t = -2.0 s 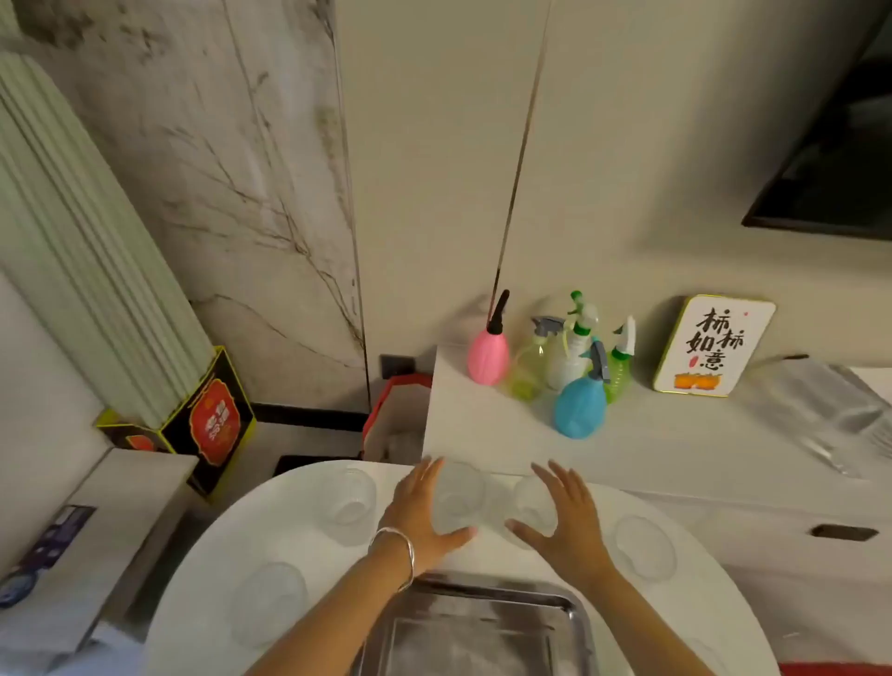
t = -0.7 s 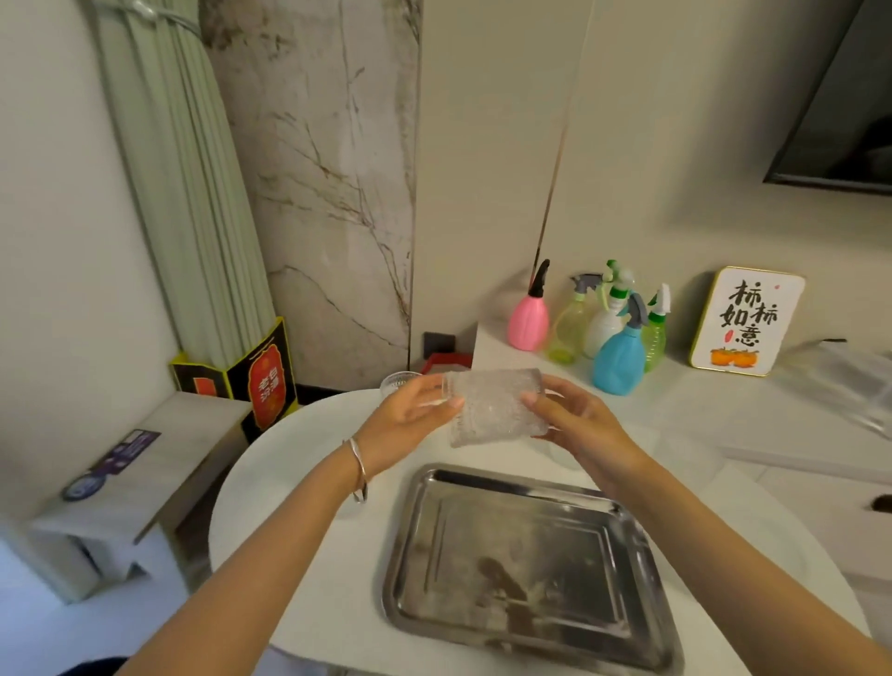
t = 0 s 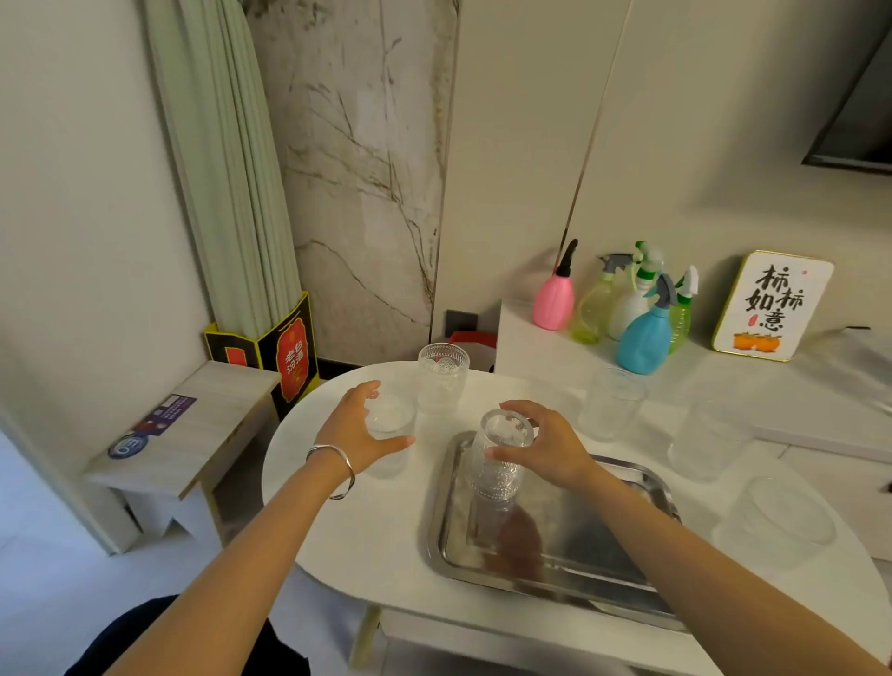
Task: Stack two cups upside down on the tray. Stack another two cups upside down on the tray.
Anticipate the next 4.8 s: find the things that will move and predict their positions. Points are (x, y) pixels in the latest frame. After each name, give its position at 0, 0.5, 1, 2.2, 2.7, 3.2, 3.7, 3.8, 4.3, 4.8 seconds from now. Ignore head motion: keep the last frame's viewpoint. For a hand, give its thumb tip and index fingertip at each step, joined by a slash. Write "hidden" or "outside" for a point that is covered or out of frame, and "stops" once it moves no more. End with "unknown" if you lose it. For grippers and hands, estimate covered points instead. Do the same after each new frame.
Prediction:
clear ribbed glass cup: (389, 432) (449, 361) (612, 369) (566, 468) stops
clear ribbed glass cup: (442, 378) (442, 378) (442, 378) (442, 378) (444, 373) (481, 335) (673, 358) (678, 386) (638, 482) (625, 485)
left hand: (414, 438)/(379, 382) (459, 343)/(421, 304) (540, 359)/(516, 329) (530, 438)/(510, 408) (473, 372)/(422, 329) (492, 324)/(460, 307) (631, 366)/(605, 342) (622, 427)/(595, 382) (588, 479)/(576, 423) (590, 480)/(576, 423)
right hand: (484, 452)/(497, 408) (506, 378)/(494, 357) (627, 371)/(650, 335) (553, 472)/(556, 418) (557, 416)/(555, 402) (587, 377)/(583, 366) (702, 355)/(711, 328) (698, 382)/(719, 344) (633, 486)/(633, 423) (618, 489)/(615, 427)

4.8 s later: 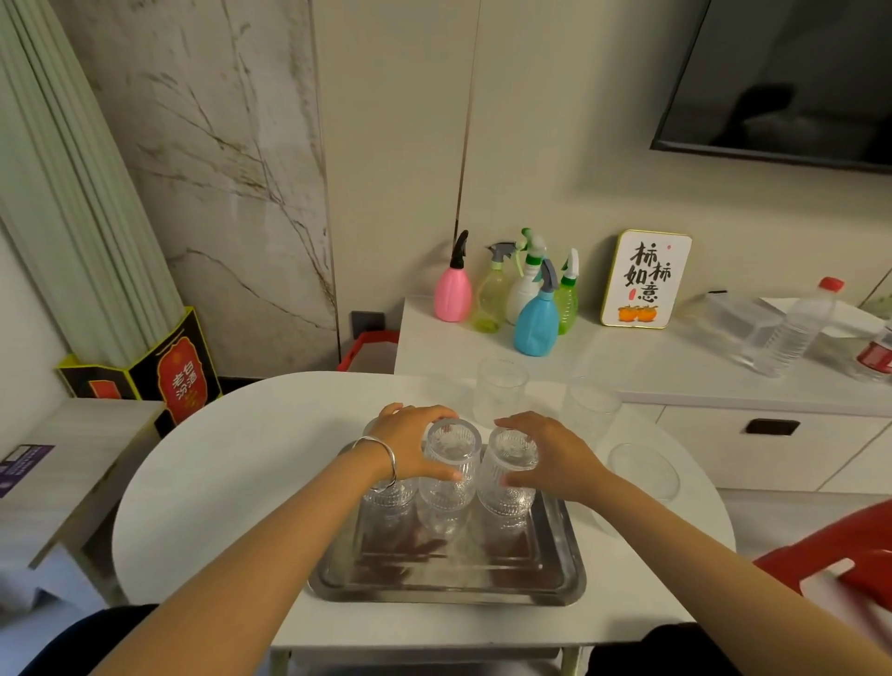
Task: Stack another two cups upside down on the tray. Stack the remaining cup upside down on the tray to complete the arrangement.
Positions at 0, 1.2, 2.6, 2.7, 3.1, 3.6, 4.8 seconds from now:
clear ribbed glass cup: (636, 482) (528, 372) (380, 523) stops
clear ribbed glass cup: (499, 390) (499, 390) (499, 390) (499, 390) (499, 390) (495, 389) (481, 459)
left hand: (466, 475)/(457, 418) (505, 348)/(503, 378) (372, 497)/(378, 471) (372, 494)/(378, 470) (366, 418)/(364, 400) (448, 387)/(444, 372) (479, 415)/(485, 389)
right hand: (497, 477)/(494, 417) (556, 371)/(559, 350) (385, 513)/(385, 503) (383, 511)/(386, 503) (429, 465)/(428, 451) (477, 373)/(502, 351) (474, 454)/(474, 400)

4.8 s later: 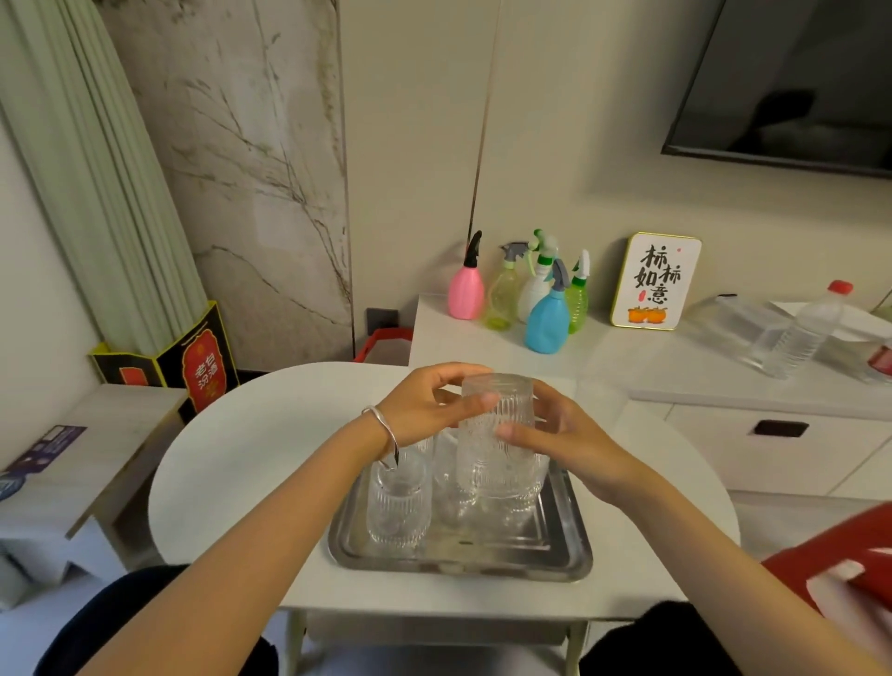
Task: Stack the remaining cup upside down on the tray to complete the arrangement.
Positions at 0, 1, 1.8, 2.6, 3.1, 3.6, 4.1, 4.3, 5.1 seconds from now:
clear ribbed glass cup: (496, 435) (468, 504) stops
clear ribbed glass cup: (598, 404) (598, 404) (598, 404) (587, 378) (550, 373) (566, 462) (545, 501) (540, 511) (534, 509)
left hand: (495, 392)/(500, 371) (436, 453)/(433, 412) (468, 402)/(466, 377) (553, 375)/(534, 348) (543, 348)/(532, 317) (508, 426)/(500, 391) (481, 473)/(477, 423) (481, 473)/(477, 422) (423, 512)/(380, 413)
right hand: (490, 428)/(490, 381) (446, 521)/(479, 456) (521, 435)/(532, 405) (583, 366)/(608, 343) (575, 374)/(556, 364) (551, 482)/(568, 427) (520, 528)/(554, 466) (513, 535)/(547, 474) (516, 556)/(555, 439)

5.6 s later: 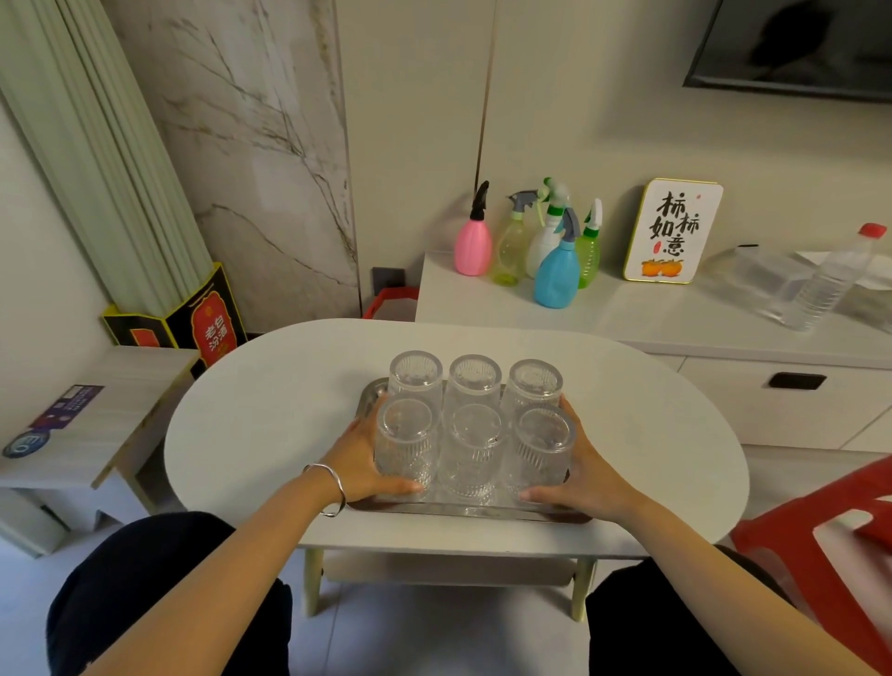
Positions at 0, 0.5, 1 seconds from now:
left hand: (429, 484)/(407, 397) (425, 484)/(408, 386) (452, 480)/(473, 399)
right hand: (512, 492)/(537, 389) (509, 493)/(543, 388) (526, 487)/(504, 412)

